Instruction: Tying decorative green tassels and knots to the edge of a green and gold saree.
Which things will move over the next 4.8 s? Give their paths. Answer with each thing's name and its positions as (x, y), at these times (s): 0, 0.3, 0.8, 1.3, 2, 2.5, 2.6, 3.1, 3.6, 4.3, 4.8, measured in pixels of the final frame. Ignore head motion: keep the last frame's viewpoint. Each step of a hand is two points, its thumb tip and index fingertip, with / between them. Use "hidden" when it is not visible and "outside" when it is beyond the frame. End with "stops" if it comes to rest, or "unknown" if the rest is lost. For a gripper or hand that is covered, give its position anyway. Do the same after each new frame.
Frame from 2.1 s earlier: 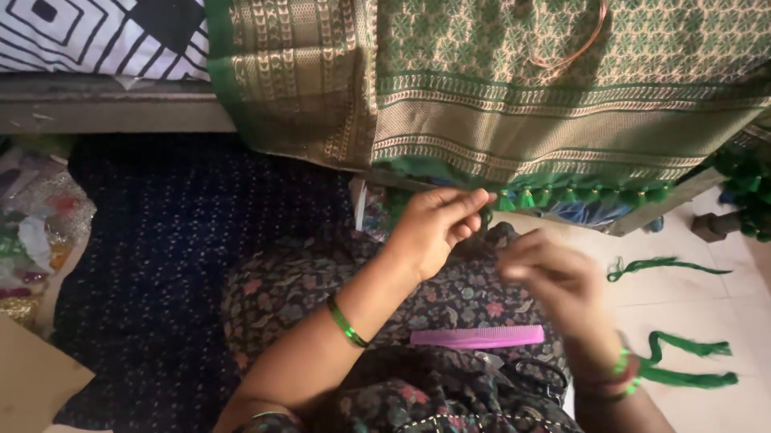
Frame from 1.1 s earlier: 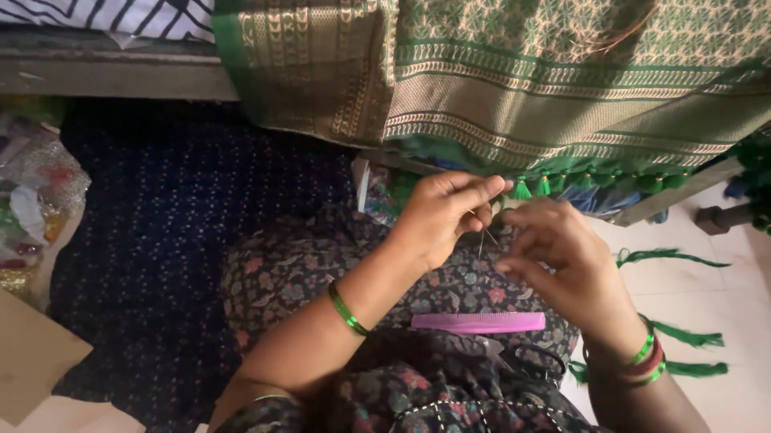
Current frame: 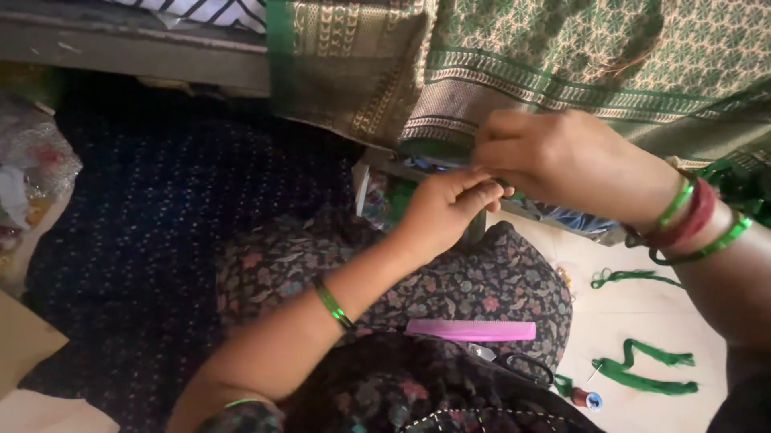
green and gold saree: (530, 70) (531, 71) (516, 77) (518, 80) (533, 72) (508, 79) (510, 81) (531, 76) (507, 82) (508, 87) (505, 89)
bunch of green silk thread: (477, 221) (479, 219) (474, 199) (474, 222) (479, 216) (472, 220) (473, 222) (481, 212) (474, 206) (481, 202) (482, 198)
short gold thread: (492, 178) (495, 183) (501, 190) (507, 197) (501, 198) (496, 198) (504, 196) (495, 183) (495, 189) (491, 191) (498, 192)
left hand: (497, 193)/(505, 189) (489, 183)/(491, 172) (500, 193)/(500, 190) (486, 197)/(490, 195) (484, 190)/(484, 178) (484, 200)/(487, 193) (484, 202)/(487, 193) (488, 189)/(483, 182) (487, 192)/(485, 187) (487, 191)/(475, 189) (499, 199)/(492, 194)
right hand: (491, 174)/(489, 160) (499, 150)/(493, 143) (510, 163)/(508, 152) (538, 208)/(529, 196) (495, 161)/(487, 155) (509, 204)/(512, 189) (525, 204)/(522, 193) (501, 167)/(485, 161) (509, 185)/(510, 182) (501, 190)/(498, 191) (504, 190)/(510, 185)

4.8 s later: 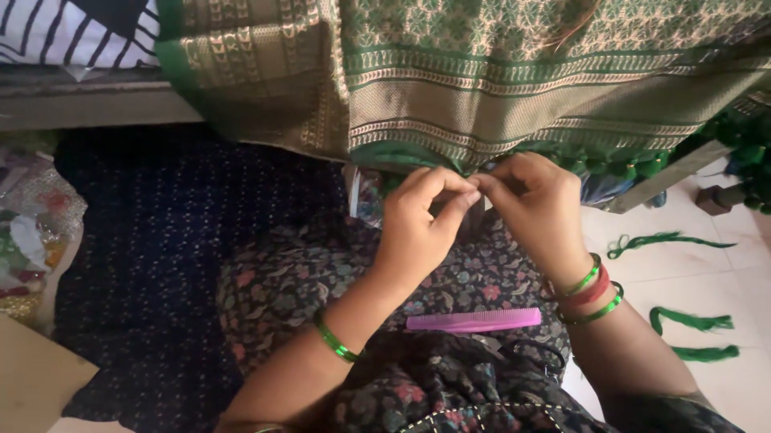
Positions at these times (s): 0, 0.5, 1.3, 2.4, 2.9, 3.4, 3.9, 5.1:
bunch of green silk thread: (458, 195) (457, 198) (460, 197) (468, 201) (463, 198) (475, 204) (456, 197) (453, 202)
left hand: (474, 195)/(466, 190) (468, 196)/(465, 189) (471, 204)/(469, 199) (451, 187)/(478, 154) (462, 178)/(453, 174) (416, 167)/(412, 164) (472, 192)/(471, 180) (454, 218)/(453, 210)
right hand: (482, 183)/(488, 177) (497, 184)/(485, 173) (489, 200)/(491, 185) (498, 193)/(502, 176) (514, 190)/(492, 176) (532, 183)/(519, 174) (526, 176)/(533, 153) (495, 191)/(497, 173)

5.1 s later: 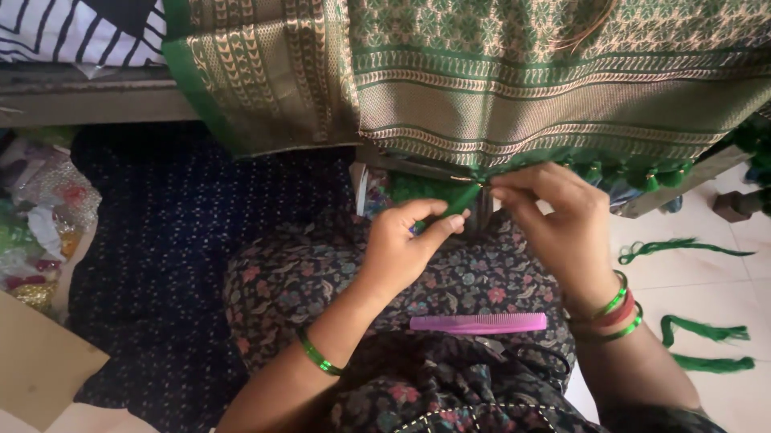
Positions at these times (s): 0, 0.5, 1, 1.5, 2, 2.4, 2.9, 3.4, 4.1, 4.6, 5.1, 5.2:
green and gold saree: (470, 77) (470, 77) (470, 77) (470, 77) (470, 77) (467, 79) (466, 82) (468, 83) (460, 102) stops
black-handled scissors: (511, 352) (511, 352) (511, 352) (511, 352) (511, 352) (511, 352) (511, 352) (511, 352) (511, 352) (511, 352) (512, 370) (515, 375)
bunch of green silk thread: (458, 204) (478, 194) (469, 201) (464, 192) (457, 191) (458, 201) (450, 204) (443, 213) (466, 202) (436, 207) (461, 156) (465, 156)
short gold thread: (472, 180) (494, 181) (478, 186) (487, 183) (486, 183) (488, 187) (489, 193) (483, 199) (475, 190) (469, 185) (458, 150) (461, 151)
left hand: (459, 220)/(458, 211) (467, 188)/(484, 165) (465, 174)/(457, 180) (474, 185)/(474, 187) (478, 190)/(478, 187) (471, 193)/(466, 188) (482, 197)/(476, 194) (476, 205)/(474, 199) (452, 175)/(462, 172) (467, 205)/(462, 202) (449, 160)/(446, 160) (454, 156)/(450, 158)
right hand: (501, 194)/(503, 176) (516, 191)/(517, 183) (518, 197)/(493, 187) (515, 200)/(503, 188) (502, 181)/(507, 152) (491, 189)/(480, 176) (505, 198)/(499, 185) (497, 201)/(504, 190) (508, 194)/(511, 196) (474, 235)/(473, 231) (534, 404)/(516, 370) (544, 420)/(526, 380)

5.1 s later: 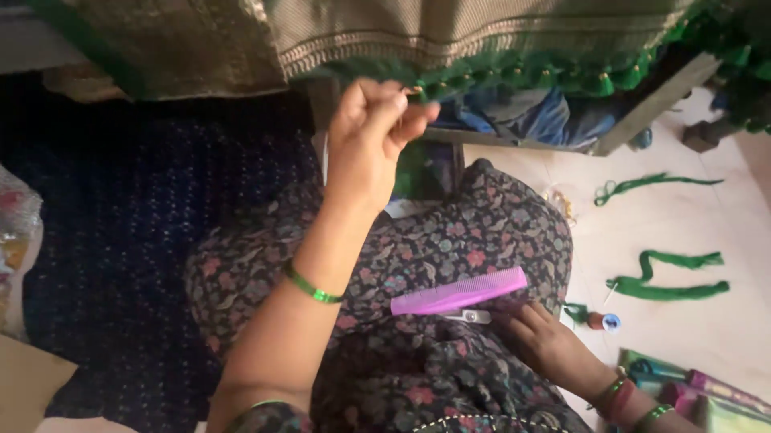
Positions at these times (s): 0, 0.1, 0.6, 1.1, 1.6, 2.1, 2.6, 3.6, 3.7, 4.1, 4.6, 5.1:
green and gold saree: (385, 30) (385, 30) (385, 30) (385, 30) (410, 9) (385, 50) (385, 50) (385, 50) (385, 50) (385, 50) (400, 1) (395, 30)
black-handled scissors: (496, 319) (500, 323) (568, 301) (523, 191) (563, 167) (539, 131) (528, 116) (489, 302) stops
bunch of green silk thread: (414, 96) (419, 97) (439, 99) (439, 99) (412, 120) (413, 138) (418, 137) (352, 277) (350, 277) (396, 201) (444, 172) (445, 183)
short gold thread: (411, 90) (413, 91) (428, 93) (414, 105) hidden hidden hidden hidden hidden hidden hidden hidden
left hand: (402, 103)/(399, 104) (407, 97)/(402, 101) (419, 104)/(415, 106) (401, 113)/(393, 123) (427, 77)/(432, 81) (418, 105)/(432, 105) (422, 108)/(433, 108) (334, 278)/(347, 278) (330, 276)/(344, 276) (362, 206)/(359, 182) (437, 112)/(457, 116) (430, 156)/(437, 141)
right hand: (520, 348)/(501, 318) (531, 362)/(511, 326) (589, 333)/(571, 314) (543, 250)/(550, 246) (574, 229)/(602, 212) (555, 198)/(592, 159) (548, 188)/(586, 145) (430, 248)/(417, 239) (396, 247)/(375, 235) (413, 190)/(406, 183) (466, 148)/(469, 138) (458, 166)/(452, 167)

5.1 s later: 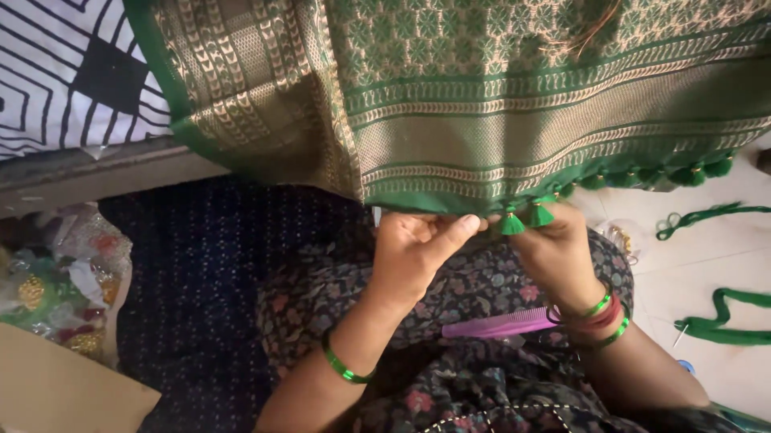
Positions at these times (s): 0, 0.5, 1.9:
green and gold saree: (440, 102) (443, 107) (458, 78)
bunch of green silk thread: (488, 238) (494, 241) (465, 238)
left hand: (473, 221)/(479, 207) (476, 228)/(480, 218) (456, 194)/(464, 198)
right hand: (501, 221)/(495, 221) (502, 222)/(496, 221) (484, 209)/(478, 204)

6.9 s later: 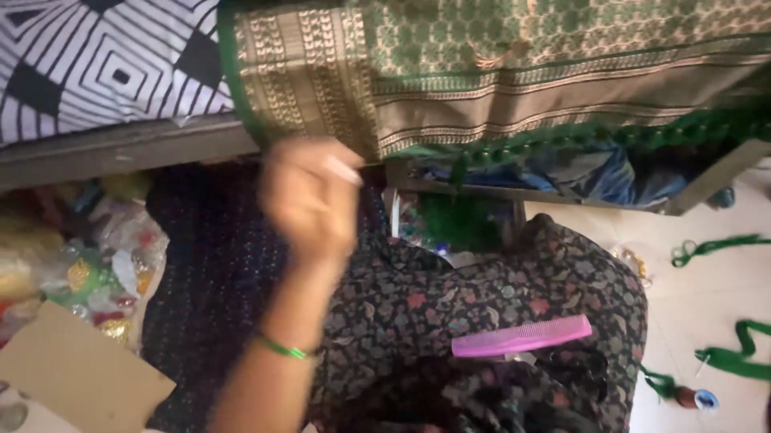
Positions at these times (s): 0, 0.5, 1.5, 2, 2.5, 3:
green and gold saree: (476, 72) (454, 71) (487, 73) (476, 83) (476, 97) (465, 103)
bunch of green silk thread: (458, 178) (447, 208) (475, 224) (479, 221) (466, 233) (489, 231)
left hand: (342, 157)/(337, 164) (454, 169)/(443, 177) (471, 185)/(469, 196) (470, 196)/(476, 198) (459, 198)/(459, 195) (473, 189)/(480, 195)
right hand: (756, 219)/(749, 215) (564, 271)/(561, 258) (509, 183)/(487, 181) (509, 199)/(494, 192) (481, 204)/(465, 211) (496, 247)/(483, 260)

